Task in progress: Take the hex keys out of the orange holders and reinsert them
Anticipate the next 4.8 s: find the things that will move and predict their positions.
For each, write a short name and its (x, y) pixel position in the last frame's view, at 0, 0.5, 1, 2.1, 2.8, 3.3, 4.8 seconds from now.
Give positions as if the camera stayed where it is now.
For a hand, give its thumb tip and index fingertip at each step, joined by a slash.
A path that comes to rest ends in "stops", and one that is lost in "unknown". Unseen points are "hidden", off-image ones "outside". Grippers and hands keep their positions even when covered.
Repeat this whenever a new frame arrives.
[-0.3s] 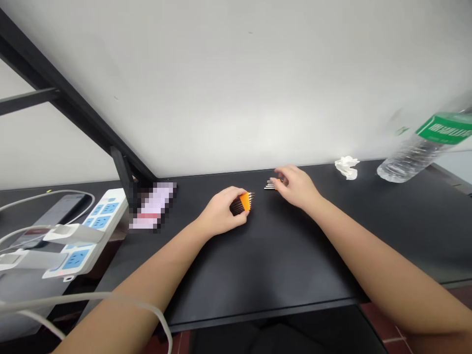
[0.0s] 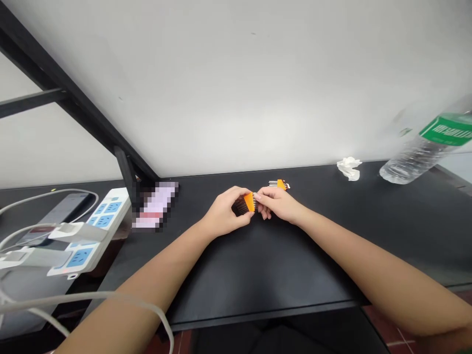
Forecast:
orange hex key holder: (249, 203) (251, 204) (252, 204) (250, 204) (242, 202) (241, 202) (233, 192)
large silver hex key: hidden hidden hidden hidden (272, 213) (261, 207) (261, 207)
left hand: (250, 213)/(253, 198) (256, 213)/(257, 195) (257, 214)/(260, 197) (255, 214)/(258, 197) (246, 210)/(249, 195) (245, 210)/(249, 195) (258, 228)/(269, 213)
right hand: (252, 196)/(257, 206) (254, 204)/(260, 213) (254, 200)/(260, 214) (263, 189)/(270, 202) (262, 197)/(279, 205) (268, 203)/(280, 207) (272, 195)/(269, 198)

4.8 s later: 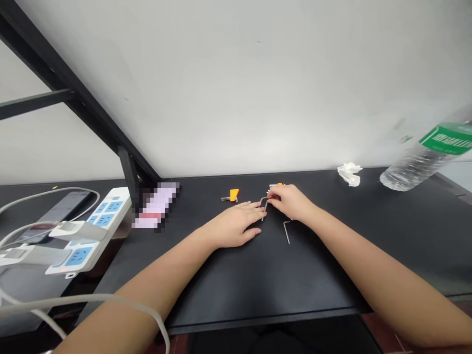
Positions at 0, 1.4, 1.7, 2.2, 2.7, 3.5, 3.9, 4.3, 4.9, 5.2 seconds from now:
orange hex key holder: (234, 196) (234, 196) (234, 196) (234, 195) (233, 197) (249, 203) (246, 202) stops
medium silver hex key: hidden (272, 205) (262, 208) stops
slim silver hex key: (286, 231) (286, 231) (286, 231) (292, 238) (277, 225) hidden hidden hidden hidden hidden
left hand: (258, 231)/(270, 217) (257, 223)/(263, 215) (256, 223)/(264, 218) (229, 200)/(239, 190) (233, 203)/(235, 192) (251, 214)/(247, 202) (248, 213)/(244, 201) stops
right hand: (273, 199)/(270, 202) (278, 208)/(281, 213) (265, 204)/(268, 212) (291, 227)/(288, 221) (285, 216)/(287, 218) (255, 208)/(254, 212) (263, 200)/(269, 206) (276, 206)/(282, 211) (278, 207)/(276, 207) (270, 204)/(274, 207)

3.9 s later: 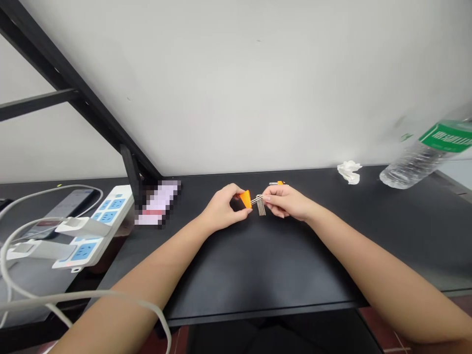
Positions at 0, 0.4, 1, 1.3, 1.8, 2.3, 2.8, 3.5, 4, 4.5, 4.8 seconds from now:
largest silver hex key: (259, 206) (259, 206) (259, 206) (259, 206) (259, 206) (259, 206) (260, 196) (267, 191) (257, 193) (248, 191) hidden
left hand: (248, 210)/(244, 198) (244, 207)/(240, 197) (246, 209)/(243, 198) (246, 210)/(243, 198) (247, 210)/(245, 199) (244, 209)/(244, 197) (240, 208)/(241, 196) (244, 208)/(243, 196) (247, 210)/(247, 198) (250, 213)/(253, 191) (248, 211)/(254, 191)
right hand: (263, 197)/(269, 203) (275, 203)/(282, 208) (278, 205)/(276, 204) (270, 202)/(274, 204) (269, 202)/(260, 196) (267, 199)/(256, 195) (271, 192)/(264, 188) (279, 192)/(278, 193) (269, 191)/(264, 198) (270, 193)/(261, 193) (272, 195)/(268, 199)

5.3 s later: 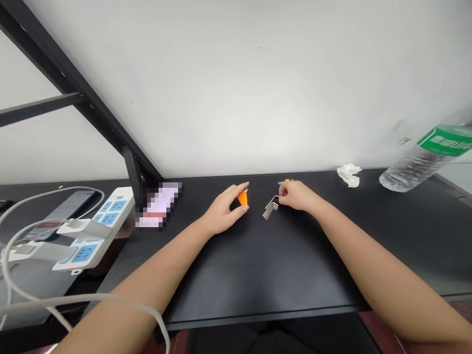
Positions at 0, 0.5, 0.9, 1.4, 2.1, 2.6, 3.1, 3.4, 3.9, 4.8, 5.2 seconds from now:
orange hex key holder: (243, 199) (242, 199) (241, 197) (244, 200) (248, 205) (250, 206) (248, 206) (246, 205) (244, 203) (249, 206) (250, 204)
large silver hex key: (271, 202) (273, 203) (271, 197) (268, 195) (259, 194) (254, 198) hidden hidden hidden hidden hidden
medium silver hex key: (267, 209) (267, 209) (267, 209) (267, 209) (267, 209) (269, 211) (270, 212) (273, 211) (257, 195) (253, 200) hidden
left hand: (247, 206)/(249, 185) (246, 207)/(250, 185) (246, 206)/(249, 186) (248, 209)/(250, 189) (252, 214)/(254, 193) (253, 217)/(258, 191) (250, 211)/(257, 199) (249, 209)/(256, 194) (249, 211)/(252, 194) (252, 218)/(252, 199) (253, 215)/(252, 200)
right hand: (283, 200)/(283, 200) (283, 198)/(275, 194) (281, 196)/(281, 198) (270, 189)/(269, 194) (271, 185)/(269, 189) (256, 197)/(259, 196) (280, 203)/(279, 206) (284, 208)/(283, 207) (272, 193)/(268, 194) (259, 205)/(253, 204) (259, 204)/(251, 203)

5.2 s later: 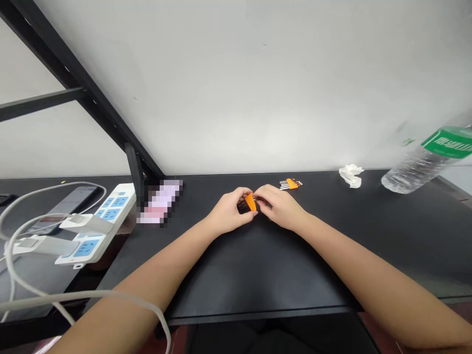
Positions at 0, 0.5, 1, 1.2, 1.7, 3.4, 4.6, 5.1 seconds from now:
left hand: (254, 213)/(254, 198) (253, 215)/(254, 209) (247, 211)/(252, 199) (245, 210)/(250, 198) (244, 209)/(249, 196) (252, 211)/(251, 199) (255, 214)/(254, 204) (255, 214)/(255, 204)
right hand: (261, 202)/(252, 201) (260, 202)/(250, 201) (272, 198)/(264, 197) (286, 204)/(281, 207) (286, 207)/(285, 206) unknown

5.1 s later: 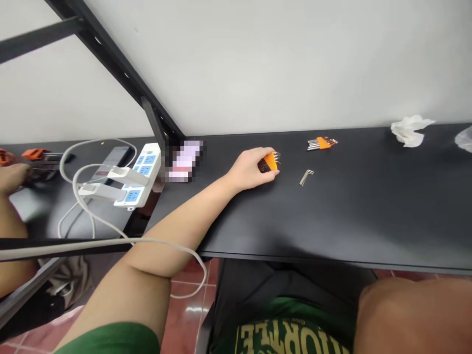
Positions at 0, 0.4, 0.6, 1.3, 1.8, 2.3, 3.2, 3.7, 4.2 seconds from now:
thin silver hex key: (304, 176) (304, 176) (304, 176) (297, 182) (293, 180) (283, 166) (280, 167) (279, 169) hidden

